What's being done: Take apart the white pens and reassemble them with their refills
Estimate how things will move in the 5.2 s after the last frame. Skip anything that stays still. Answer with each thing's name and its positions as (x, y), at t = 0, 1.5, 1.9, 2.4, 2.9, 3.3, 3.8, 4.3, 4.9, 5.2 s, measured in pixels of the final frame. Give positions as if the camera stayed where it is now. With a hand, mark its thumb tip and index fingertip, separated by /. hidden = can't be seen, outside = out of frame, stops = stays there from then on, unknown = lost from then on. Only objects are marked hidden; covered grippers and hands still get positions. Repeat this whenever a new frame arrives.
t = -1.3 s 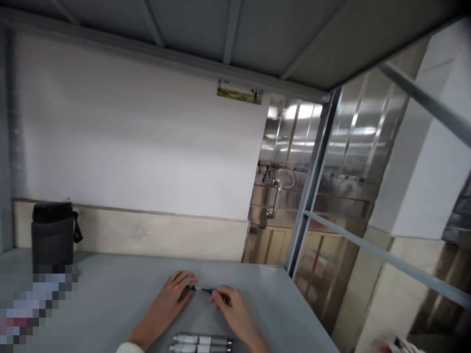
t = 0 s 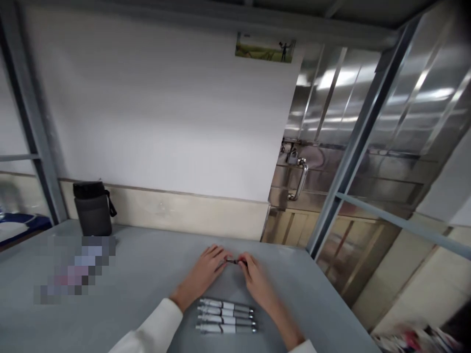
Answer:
black and clear pen: (230, 261) (226, 264) (227, 263) (227, 261) (227, 263) (226, 258) (218, 257) (220, 260) (214, 259) (215, 266)
thin black ink refill: hidden hidden hidden hidden hidden hidden (234, 256) (233, 261) (242, 251) (244, 247)
left hand: (226, 264)/(232, 258) (213, 268)/(224, 272) (210, 268)/(225, 269) (210, 268)/(226, 269) (210, 273)/(230, 269) (216, 266)/(236, 258) (223, 260)/(231, 259) (226, 263)/(236, 260) (222, 258)/(228, 253) (226, 266)/(230, 263)
right hand: (240, 262)/(236, 264) (235, 269)/(233, 262) (236, 264)/(233, 269) (234, 268)/(233, 260) (238, 265)/(235, 263) (246, 259)/(242, 257) (253, 255)/(251, 253) (243, 258)/(240, 266) (260, 248)/(256, 262) (259, 248)/(255, 257)

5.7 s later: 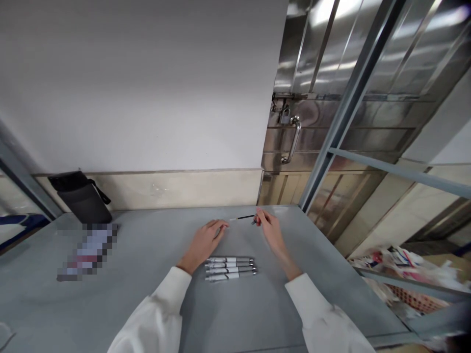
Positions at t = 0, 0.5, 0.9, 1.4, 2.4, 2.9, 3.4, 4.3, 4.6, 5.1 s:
black and clear pen: (217, 230) (221, 230) (221, 230) (218, 227) (216, 225) (213, 222) (214, 222) (220, 224) (218, 223) (215, 222)
left hand: (225, 228)/(230, 228) (226, 231)/(232, 226) (227, 230)/(234, 226) (226, 227)/(230, 224) (223, 225)/(227, 223) (221, 221)/(225, 220) (220, 220)/(225, 219) (228, 225)/(231, 222) (227, 224)/(229, 222) (222, 222)/(224, 219)
right hand: (259, 208)/(258, 222) (258, 209)/(255, 216) (256, 210)/(255, 215) (260, 208)/(259, 222) (256, 209)/(254, 218) (260, 208)/(265, 227) (264, 207)/(267, 226) (249, 215)/(246, 224) (251, 213)/(244, 223) (256, 211)/(254, 211)

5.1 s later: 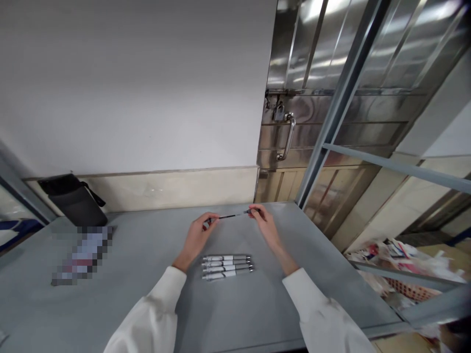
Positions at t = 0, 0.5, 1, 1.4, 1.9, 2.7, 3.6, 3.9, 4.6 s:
black and clear pen: (210, 221) (210, 221) (219, 222) (221, 222) (224, 222) stops
left hand: (218, 220)/(220, 218) (218, 220)/(220, 219) (223, 223)/(226, 221) (223, 223)/(225, 222) (225, 225)/(227, 223) stops
right hand: (252, 209)/(250, 209) (250, 210)/(248, 210) (241, 217)/(239, 216) stops

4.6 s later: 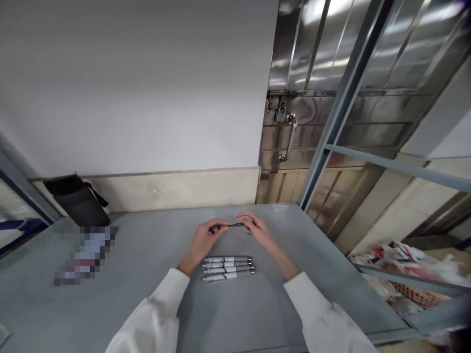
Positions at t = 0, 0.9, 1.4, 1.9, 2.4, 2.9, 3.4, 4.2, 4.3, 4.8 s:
black and clear pen: (227, 226) (223, 236) (227, 233) (260, 220) (259, 219) (259, 220) (261, 219) (262, 218) (261, 218) (239, 225)
left hand: (227, 228)/(230, 225) (229, 224)/(233, 229) (234, 231)/(233, 240) (219, 224)/(225, 224) (217, 226)/(223, 226) (218, 227)/(224, 227) (219, 228)/(225, 227) (218, 228)/(225, 225) (218, 228)/(226, 224) (228, 227)/(229, 216)
right hand: (242, 218)/(237, 218) (236, 222)/(231, 219) (235, 222)/(233, 220) (272, 201)/(269, 207) (273, 203)/(272, 209) (273, 204)/(272, 208) (277, 202)/(275, 208) (276, 204)/(276, 205) (271, 206)/(273, 205) (235, 226)/(232, 222)

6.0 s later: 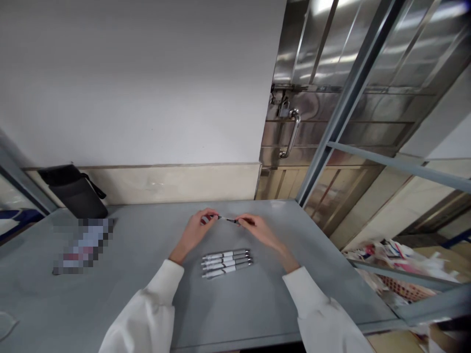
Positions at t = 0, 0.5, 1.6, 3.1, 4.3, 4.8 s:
black and clear pen: (231, 220) (226, 238) (226, 249) (226, 247) (227, 225) (227, 223)
white pen with grey grip: (225, 254) (225, 254) (225, 254) (226, 250) (227, 230) (228, 227)
white pen with grey grip: (225, 259) (225, 259) (225, 259) (227, 255) (227, 233) (228, 231)
white pen with grey grip: (227, 264) (227, 264) (227, 264) (226, 254) (227, 235) (227, 234)
white pen with grey grip: (227, 270) (227, 270) (227, 270) (227, 258) (227, 239) (227, 238)
left hand: (217, 217)/(220, 216) (215, 240)/(219, 240) (216, 227)/(219, 239) (207, 229)/(213, 224) (209, 211)/(216, 210) (205, 208)/(212, 207)
right hand: (239, 219)/(235, 222) (237, 234)/(233, 237) (237, 228)/(234, 235) (242, 230)/(233, 223) (243, 212)/(236, 210) (244, 211)/(238, 210)

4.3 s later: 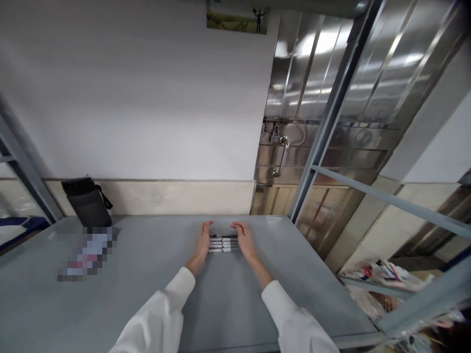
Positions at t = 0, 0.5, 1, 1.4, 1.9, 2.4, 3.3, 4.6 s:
white pen with grey grip: (223, 251) (223, 251) (225, 250) (225, 250) (225, 250) (231, 249) (231, 249) (230, 244)
left hand: (207, 224)/(213, 223) (204, 221)/(210, 221) (208, 225)/(212, 225) (207, 230)/(208, 237) (212, 232)/(215, 235) (229, 254)/(231, 249) (226, 250)/(227, 249) (226, 237)/(228, 241)
right hand: (238, 226)/(232, 224) (240, 224)/(234, 224) (246, 228)/(241, 228) (251, 230)/(245, 231) (250, 230)/(245, 231) (240, 249)/(239, 247) (237, 248)/(237, 250) (239, 238)/(237, 245)

